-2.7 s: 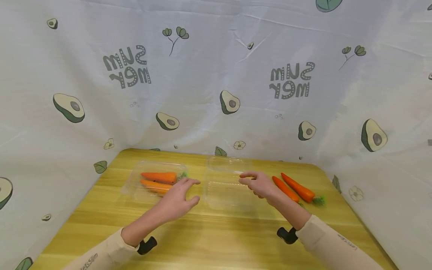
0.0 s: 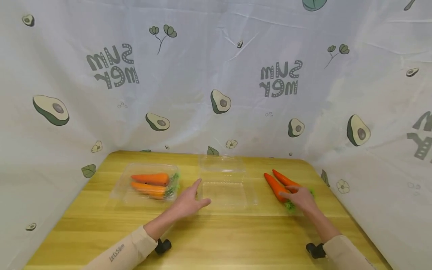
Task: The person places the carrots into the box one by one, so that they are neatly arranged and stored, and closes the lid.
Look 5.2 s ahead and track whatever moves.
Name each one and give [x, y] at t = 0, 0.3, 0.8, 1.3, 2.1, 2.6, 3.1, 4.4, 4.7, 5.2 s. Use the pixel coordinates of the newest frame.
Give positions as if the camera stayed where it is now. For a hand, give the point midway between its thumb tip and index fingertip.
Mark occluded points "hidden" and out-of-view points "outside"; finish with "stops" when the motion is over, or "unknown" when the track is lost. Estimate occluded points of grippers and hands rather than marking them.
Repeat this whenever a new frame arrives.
orange carrot: [276, 187] [276, 188] [276, 187] [277, 188] [273, 182] [261, 175] [244, 175] [221, 183] stops
right hand: [291, 192] [293, 193] [294, 194] [291, 196] [291, 189] [280, 183] [262, 180] [241, 184] [242, 184] [244, 181]

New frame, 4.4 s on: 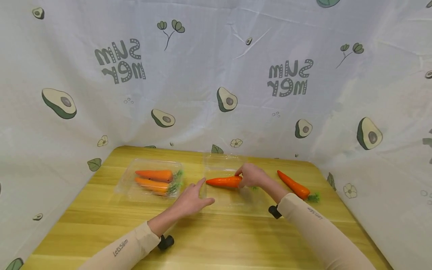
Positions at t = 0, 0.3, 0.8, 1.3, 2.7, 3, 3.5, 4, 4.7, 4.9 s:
right hand: [245, 184] [247, 184] [248, 181] [266, 177] [309, 185] [312, 188] [313, 193] stops

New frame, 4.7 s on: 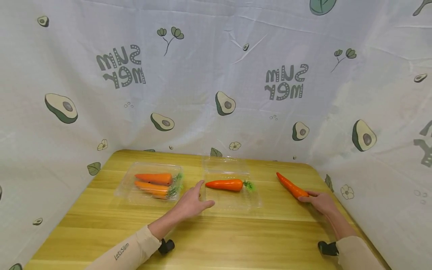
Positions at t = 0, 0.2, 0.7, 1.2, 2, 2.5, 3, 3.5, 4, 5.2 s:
orange carrot: [293, 187] [293, 186] [290, 182] [280, 177] [261, 179] [247, 181] [233, 188] [228, 194] stops
left hand: [216, 192] [216, 192] [218, 191] [218, 191] [217, 192] [218, 192] [218, 192] [217, 191] [217, 191] [214, 170]
right hand: [312, 195] [311, 194] [308, 190] [300, 184] [281, 183] [267, 184] [253, 189] [248, 196] [248, 199] [259, 171]

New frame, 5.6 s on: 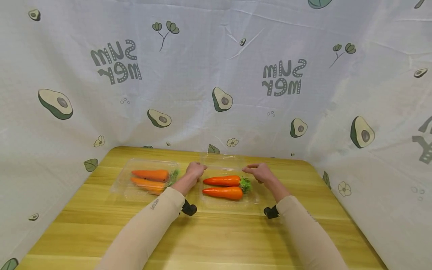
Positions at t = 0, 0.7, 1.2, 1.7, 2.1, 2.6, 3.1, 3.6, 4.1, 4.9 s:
left hand: [211, 165] [212, 164] [211, 157] [210, 151] [209, 152] [209, 158] [212, 174] [210, 186] [213, 199] [213, 197]
right hand: [253, 169] [255, 168] [259, 163] [263, 160] [264, 161] [265, 169] [264, 179] [265, 187] [263, 199] [262, 200]

